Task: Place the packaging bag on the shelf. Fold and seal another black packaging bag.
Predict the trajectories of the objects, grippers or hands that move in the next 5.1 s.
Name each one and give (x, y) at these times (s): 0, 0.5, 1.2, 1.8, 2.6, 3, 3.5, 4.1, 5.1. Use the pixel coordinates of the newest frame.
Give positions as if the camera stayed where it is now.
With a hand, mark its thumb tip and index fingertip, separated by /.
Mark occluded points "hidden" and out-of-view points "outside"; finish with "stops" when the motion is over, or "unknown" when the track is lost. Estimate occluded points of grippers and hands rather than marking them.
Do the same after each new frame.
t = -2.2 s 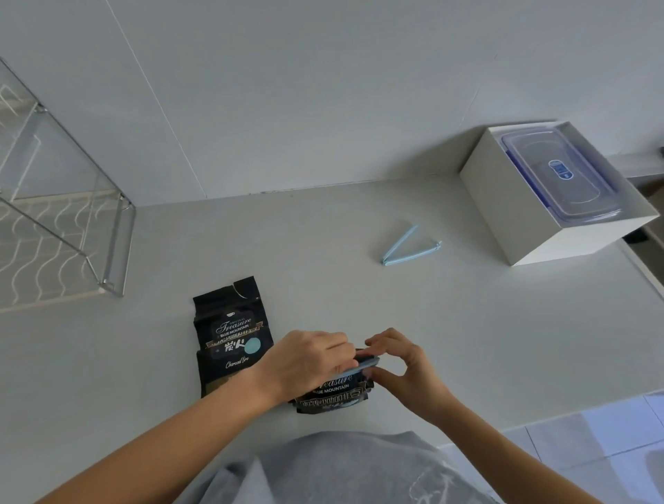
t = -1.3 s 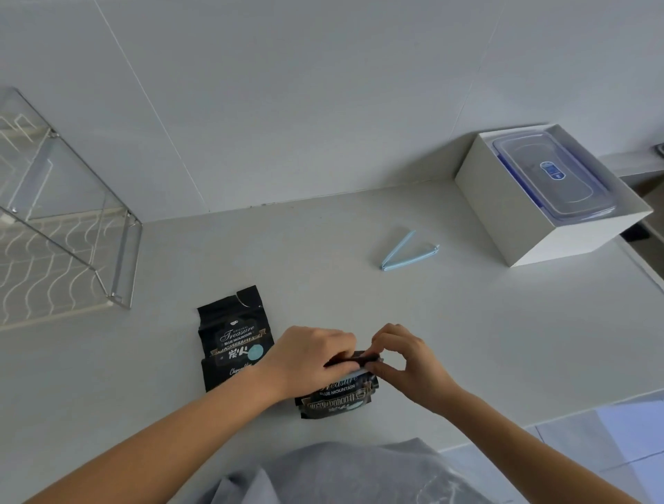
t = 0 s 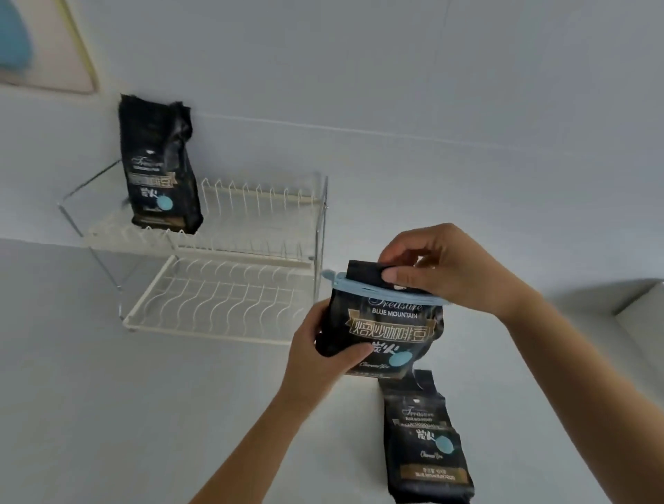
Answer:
black coffee bag: (382, 327) (197, 156) (224, 191) (216, 193) stops
light blue sealing clip: (386, 293) (187, 115) (223, 167) (215, 166) stops
black coffee bag: (423, 439) (423, 439) (423, 439) (423, 439) (426, 443) (477, 435) (470, 429) (459, 407) (457, 421)
light blue sealing clip: (571, 378) (571, 378) (571, 378) (571, 378) (571, 378) (571, 378) (571, 378) (571, 378) (493, 399)
left hand: (371, 349)/(355, 307) (175, 154)/(146, 147) (207, 196)/(188, 171) (287, 228)/(270, 182) (418, 414)/(395, 413) (465, 407)/(470, 399) (449, 394)/(470, 397) (447, 400)/(455, 377) (445, 402)/(444, 397)
right hand: (380, 273)/(377, 270) (227, 162)/(227, 140) (227, 202)/(232, 181) (294, 240)/(284, 209) (460, 404)/(453, 419) (481, 403)/(487, 410) (471, 389)/(472, 399) (474, 408)/(470, 387) (517, 423)/(524, 415)

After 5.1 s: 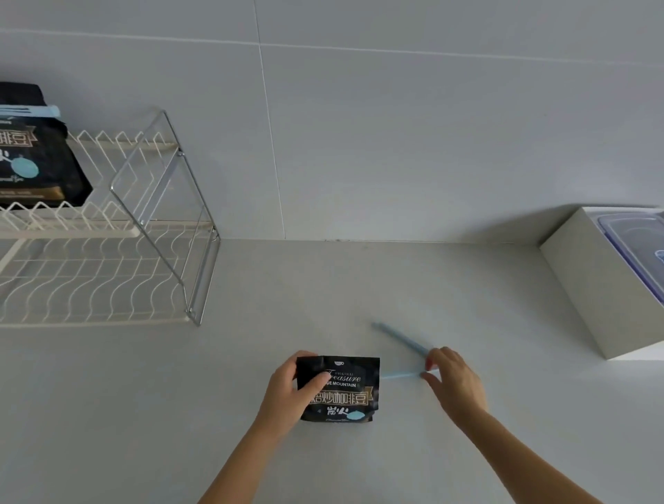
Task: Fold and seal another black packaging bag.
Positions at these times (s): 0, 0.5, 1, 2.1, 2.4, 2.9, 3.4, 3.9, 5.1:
black coffee bag: (340, 391) (339, 401) (337, 408) (334, 408) (329, 410) (324, 412) (316, 417) (309, 425) (323, 423)
light blue sealing clip: (405, 353) (378, 359) (342, 379) (339, 374) (325, 373) (313, 372) (315, 379) (313, 382) (315, 393)
left hand: (327, 373)/(326, 368) (324, 380)/(324, 379) (322, 381)/(326, 368) (322, 385)/(306, 353) (320, 380)/(307, 357) (316, 380)/(310, 367) (302, 384)/(293, 385) (294, 383)/(288, 385) (299, 383)/(308, 391)
right hand: (421, 377)/(428, 369) (404, 387)/(399, 380) (372, 389)/(368, 364) (369, 390)/(354, 370) (342, 380)/(331, 362) (315, 376)/(307, 367) (318, 382)/(310, 373) (295, 385)/(299, 383) (305, 387)/(293, 386)

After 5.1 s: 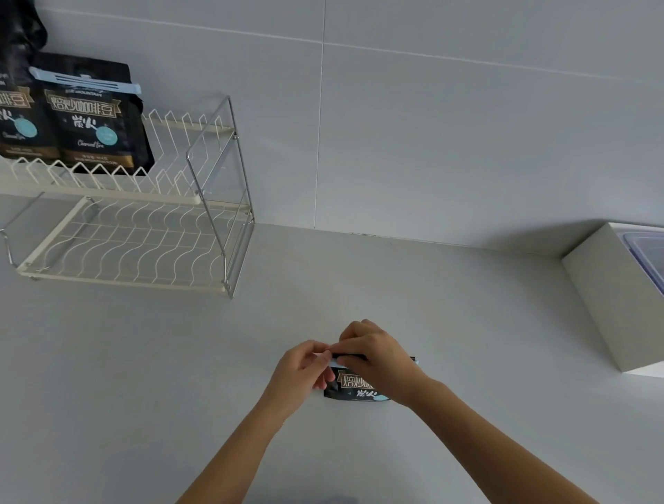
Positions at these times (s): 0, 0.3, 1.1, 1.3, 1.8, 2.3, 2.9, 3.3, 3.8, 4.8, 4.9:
black coffee bag: (355, 382) (350, 384) (351, 385) (350, 387) (358, 383) (391, 391) (380, 387) (389, 390) (377, 387) (360, 379) (356, 381)
light blue sealing clip: (342, 364) (343, 360) (341, 373) (342, 370) (361, 370) (405, 375) (385, 373) (393, 375) (383, 377) (346, 364) (341, 368)
left hand: (329, 352)/(337, 360) (329, 349)/(339, 357) (330, 365)/(338, 366) (328, 364)/(338, 370) (305, 357)/(312, 360) (404, 366)/(400, 357) (386, 361)/(382, 364) (397, 364)/(388, 364) (382, 362)/(378, 361) (352, 361)/(354, 349) (350, 365)/(352, 354)
right hand: (336, 355)/(324, 353) (339, 348)/(335, 353) (336, 365)/(342, 366) (341, 369)/(346, 378) (380, 366)/(377, 357) (404, 375)/(400, 368) (395, 364)/(396, 359) (398, 372)/(391, 362) (396, 371)/(390, 364) (353, 351)/(353, 355) (351, 356)/(352, 362)

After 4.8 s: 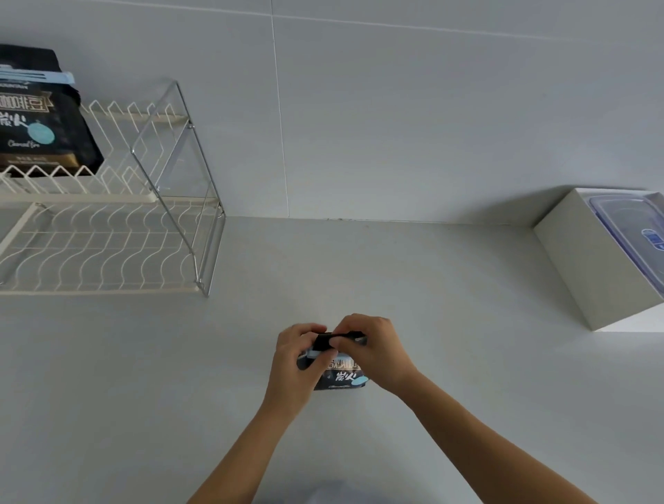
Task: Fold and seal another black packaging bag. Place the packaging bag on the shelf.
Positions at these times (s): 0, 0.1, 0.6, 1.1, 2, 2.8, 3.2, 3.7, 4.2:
black coffee bag: (341, 366) (338, 369) (330, 398) (328, 414) (326, 416) (10, 69) (101, 115) (95, 115) (99, 108)
light blue sealing clip: (327, 353) (322, 358) (334, 387) (329, 403) (320, 397) outside (94, 99) (90, 97) (92, 92)
left hand: (333, 349)/(334, 337) (331, 353)/(332, 342) (311, 372)/(310, 366) (317, 402)/(311, 388) (303, 408)/(290, 402) outside (73, 128)/(71, 118) (75, 128)/(59, 102) (139, 147)/(144, 148)
right hand: (333, 339)/(334, 344) (331, 344)/(332, 350) (338, 354)/(335, 352) (350, 407)/(355, 395) (340, 435)/(338, 399) (71, 120)/(75, 76) (132, 123)/(140, 95) (138, 117)/(158, 70) (121, 136)/(122, 91)

